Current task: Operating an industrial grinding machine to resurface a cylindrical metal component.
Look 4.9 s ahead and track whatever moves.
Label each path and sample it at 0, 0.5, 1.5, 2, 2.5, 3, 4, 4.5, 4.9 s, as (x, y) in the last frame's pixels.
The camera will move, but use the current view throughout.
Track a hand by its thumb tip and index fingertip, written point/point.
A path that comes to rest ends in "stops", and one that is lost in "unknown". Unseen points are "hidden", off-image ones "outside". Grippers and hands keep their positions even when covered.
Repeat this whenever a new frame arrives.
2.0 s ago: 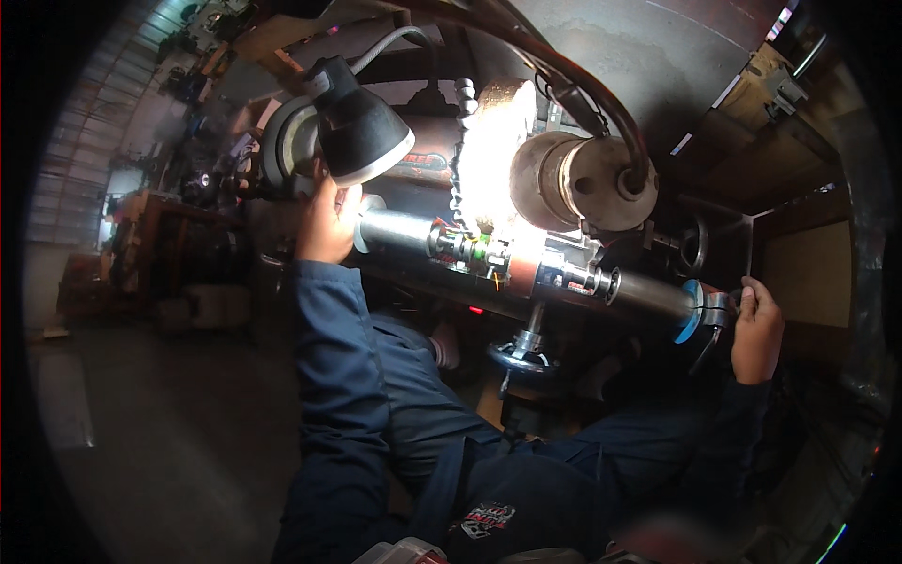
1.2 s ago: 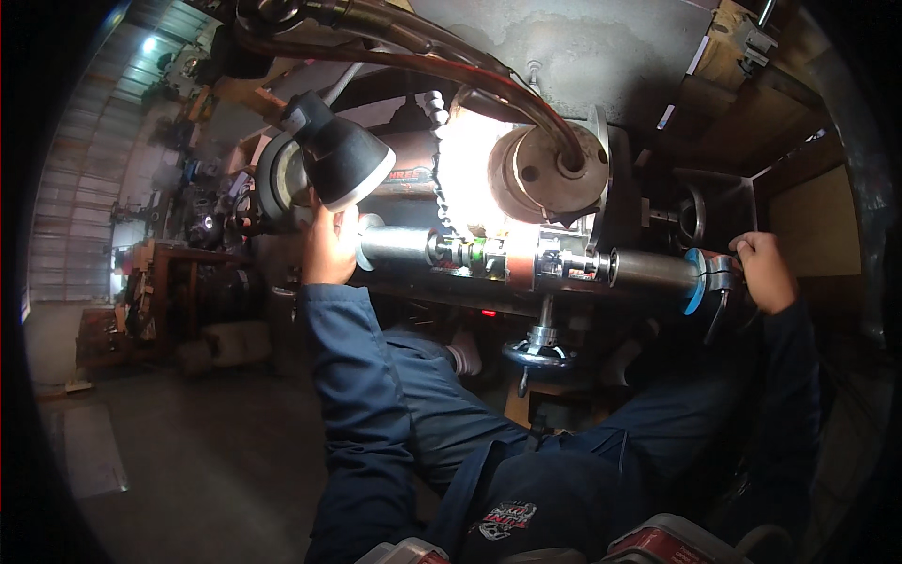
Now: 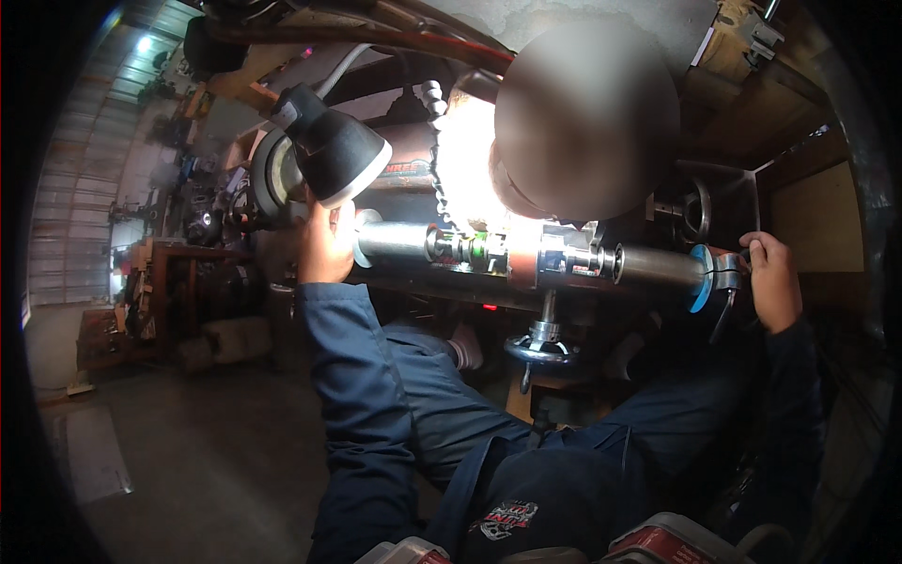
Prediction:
left hand: (349, 201)/(347, 201) (349, 202)/(343, 204) (566, 360)/(530, 327) (542, 359)/(541, 324) (543, 362)/(545, 325) (354, 206)/(340, 186) (360, 199)/(339, 173) stops
right hand: (759, 238)/(752, 239) (762, 255)/(753, 249) (742, 240)/(741, 227) (761, 262)/(763, 237) (764, 267)/(767, 240) (747, 244)/(739, 240) (771, 285)/(781, 263) (767, 299)/(788, 279) (761, 254)/(766, 238)

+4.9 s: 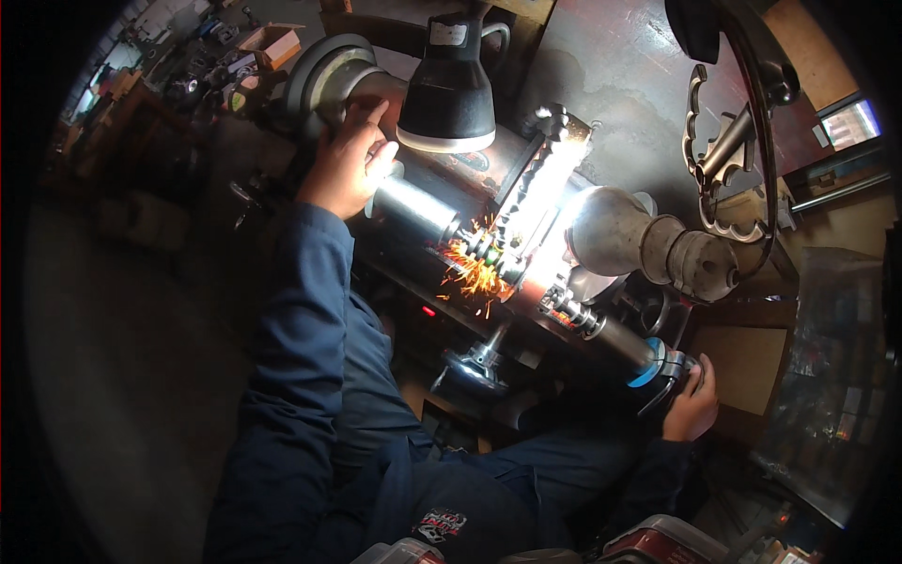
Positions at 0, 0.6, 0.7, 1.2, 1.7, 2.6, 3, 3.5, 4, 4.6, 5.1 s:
small chrome spindle handwheel: (692, 378) (684, 386) (683, 386) (686, 385) (688, 381) (684, 388) (682, 387) (685, 386) (680, 376) (671, 384) (680, 387)
left hand: (391, 149)/(385, 115) (388, 147)/(381, 130) (389, 148)/(387, 119) (389, 148)/(376, 143) (389, 149)/(374, 145) (385, 151)/(374, 140) (388, 150)/(385, 108) (389, 148)/(382, 127) (387, 147)/(392, 110) (381, 146)/(379, 128) (370, 145)/(368, 136)
right hand: (695, 365)/(702, 355) (650, 411)/(676, 408) (650, 410)/(676, 409) (678, 400)/(691, 398) (697, 360)/(695, 373) (676, 400)/(696, 395) (697, 370)/(714, 366) (679, 401)/(695, 393) (683, 357)/(684, 371) (670, 370)/(669, 371) (667, 411)/(689, 401)

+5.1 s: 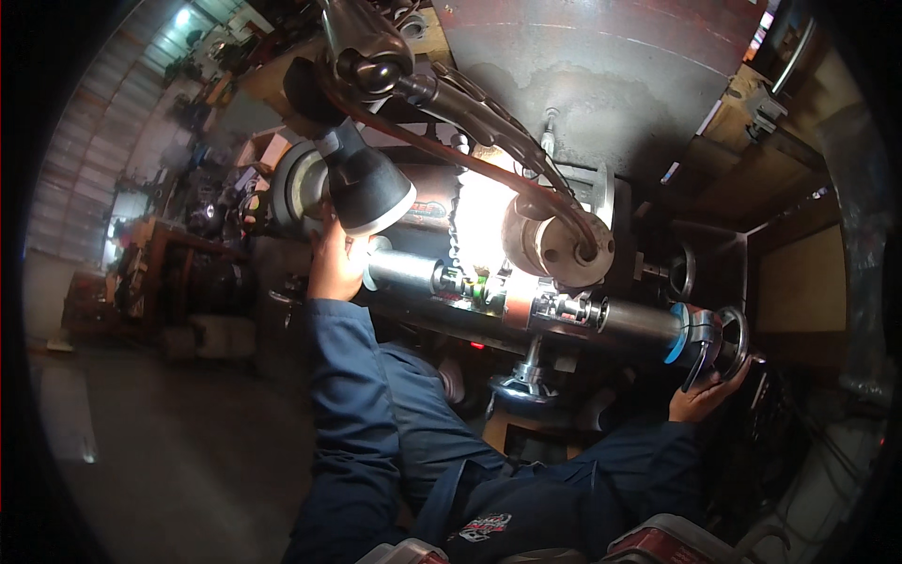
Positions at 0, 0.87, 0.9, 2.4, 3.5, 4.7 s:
left hand: (357, 228)/(354, 220) (366, 234)/(357, 210) (368, 233)/(360, 207) (360, 232)/(356, 218) (366, 231)/(349, 193) (371, 233)/(351, 192)
right hand: (722, 374)/(745, 354) (737, 357)/(749, 334) (737, 354)/(748, 332) (731, 303)/(723, 306) (743, 322)/(742, 303) (727, 309)/(721, 312)

